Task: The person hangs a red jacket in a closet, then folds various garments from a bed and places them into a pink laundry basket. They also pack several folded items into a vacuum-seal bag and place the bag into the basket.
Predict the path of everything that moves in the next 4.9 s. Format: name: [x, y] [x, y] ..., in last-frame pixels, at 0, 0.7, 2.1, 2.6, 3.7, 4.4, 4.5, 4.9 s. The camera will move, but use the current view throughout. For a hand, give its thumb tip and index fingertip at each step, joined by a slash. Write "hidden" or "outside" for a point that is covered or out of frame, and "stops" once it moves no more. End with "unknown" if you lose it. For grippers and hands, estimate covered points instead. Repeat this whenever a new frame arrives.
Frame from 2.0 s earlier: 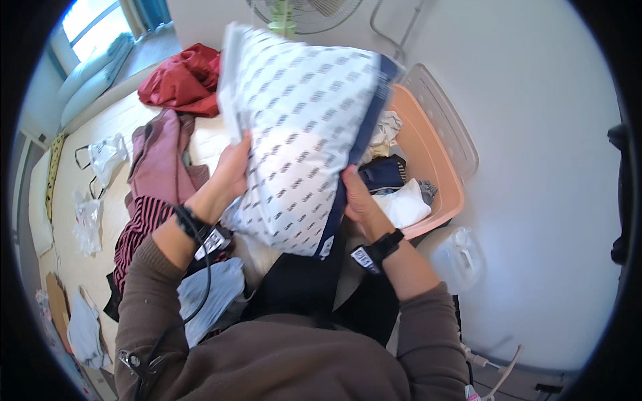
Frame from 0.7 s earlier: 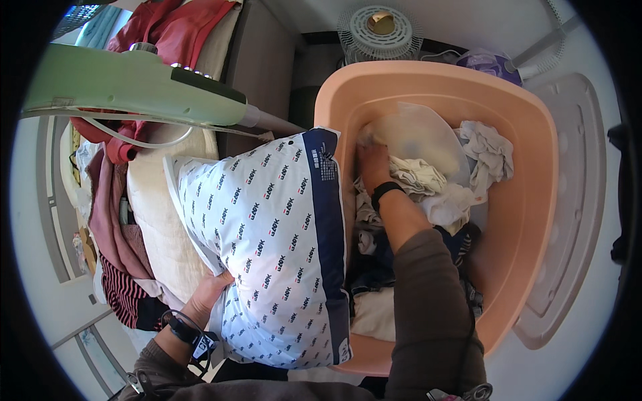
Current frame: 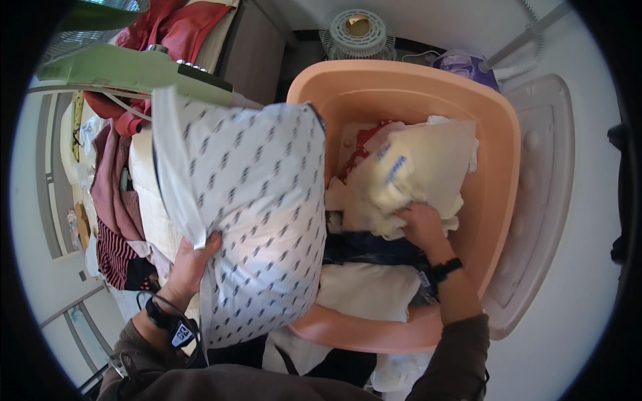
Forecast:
white patterned storage bag: [251, 216] [364, 150] [342, 134] stops
translucent bag with cream clothes: [406, 175] [433, 205] [417, 204] [395, 154] [383, 174] stops
black printed sweatshirt: hidden hidden hidden hidden [283, 195] [275, 183] [287, 154] [253, 193]
white and yellow clothes bundle: hidden hidden [420, 275] [409, 237] stops
left hand: [218, 236]/[220, 221] [344, 142]/[337, 125] [384, 258]/[386, 243] [365, 222]/[362, 182] [280, 169]/[274, 159] [303, 167]/[295, 163] [302, 165]/[296, 161] [255, 196]/[261, 178]
right hand: [407, 224]/[398, 214] [439, 256]/[431, 245] [445, 243]/[436, 226] [369, 187]/[372, 166] [383, 238]/[394, 218] [387, 231]/[400, 213] [380, 233]/[397, 215] [331, 295]/[348, 283]

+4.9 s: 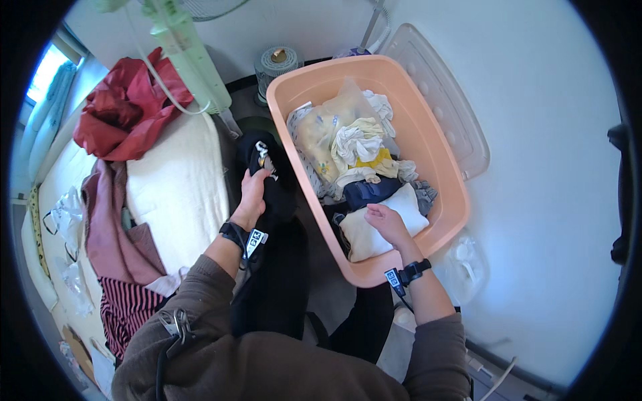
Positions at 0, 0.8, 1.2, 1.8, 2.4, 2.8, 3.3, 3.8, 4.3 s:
black printed sweatshirt: [265, 170] [278, 252] [319, 328] [254, 272] [392, 349] [455, 211] [378, 89] [334, 106] [334, 106]
left hand: [268, 170]/[264, 164] [191, 291]/[248, 196] outside/[407, 370] [102, 286]/[131, 273] [285, 379]/[305, 332] [304, 178]/[314, 170] [271, 89]/[280, 94] [322, 129]/[324, 129] [359, 134]/[359, 121]
right hand: [364, 216]/[368, 207] [398, 235]/[404, 222] [369, 242]/[348, 239] [448, 305]/[456, 311] [573, 352]/[589, 314] [623, 211]/[624, 185] [509, 33]/[505, 28] [402, 134]/[404, 132] [290, 147]/[295, 131]

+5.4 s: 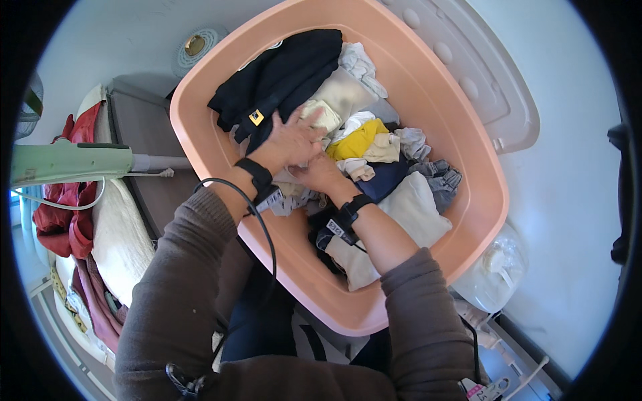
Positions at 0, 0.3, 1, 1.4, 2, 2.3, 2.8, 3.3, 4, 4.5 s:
white and yellow clothes bundle: [361, 140] [360, 149] [365, 174] [359, 166] [420, 105] [416, 161] [377, 182] [361, 190] [343, 271] [343, 271]
dusty pink fleece vest: [92, 301] [92, 301] [92, 301] [92, 301] [92, 301] [92, 301] [92, 301] [92, 301] [100, 341] [124, 378]
pale pink garment: [178, 359] [178, 359] [178, 359] [178, 359] [178, 359] [178, 359] [178, 359] [178, 359] [108, 328] [168, 361]
left hand: [315, 147]/[324, 126] [302, 129]/[305, 112] [309, 131]/[312, 113] [311, 143]/[313, 116] [375, 151]/[377, 109] [370, 154]/[377, 162] [346, 192]/[350, 173] [154, 293]/[119, 272] [107, 368]/[105, 366] [111, 375]/[109, 372]
right hand: [291, 172]/[294, 140] [349, 174]/[345, 158] [353, 206]/[350, 187] [366, 174]/[363, 160] [467, 109]/[464, 78] [479, 92]/[481, 73] [352, 190]/[355, 175] [359, 188]/[363, 170] [306, 284]/[306, 269] [234, 304]/[233, 288]

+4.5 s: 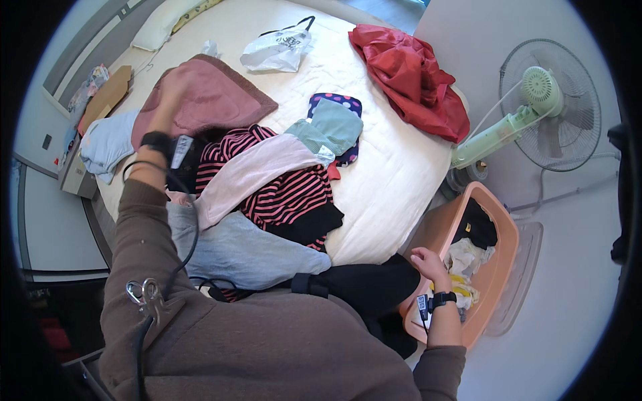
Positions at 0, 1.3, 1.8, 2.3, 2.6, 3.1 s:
dusty pink fleece vest: [206, 100] [193, 111] stops
pale pink garment: [251, 175] [319, 185] [289, 224] [338, 198] [529, 189] [487, 285]
left hand: [194, 72]/[188, 67] [320, 263]/[331, 259] [298, 237]/[295, 207] [388, 159]/[410, 159] [545, 41]/[576, 92] [512, 247]/[530, 235]
right hand: [414, 256]/[415, 251] [364, 219]/[359, 207] [341, 257]/[340, 249] [397, 245]/[399, 229] [423, 244]/[444, 210] [548, 261]/[549, 240]

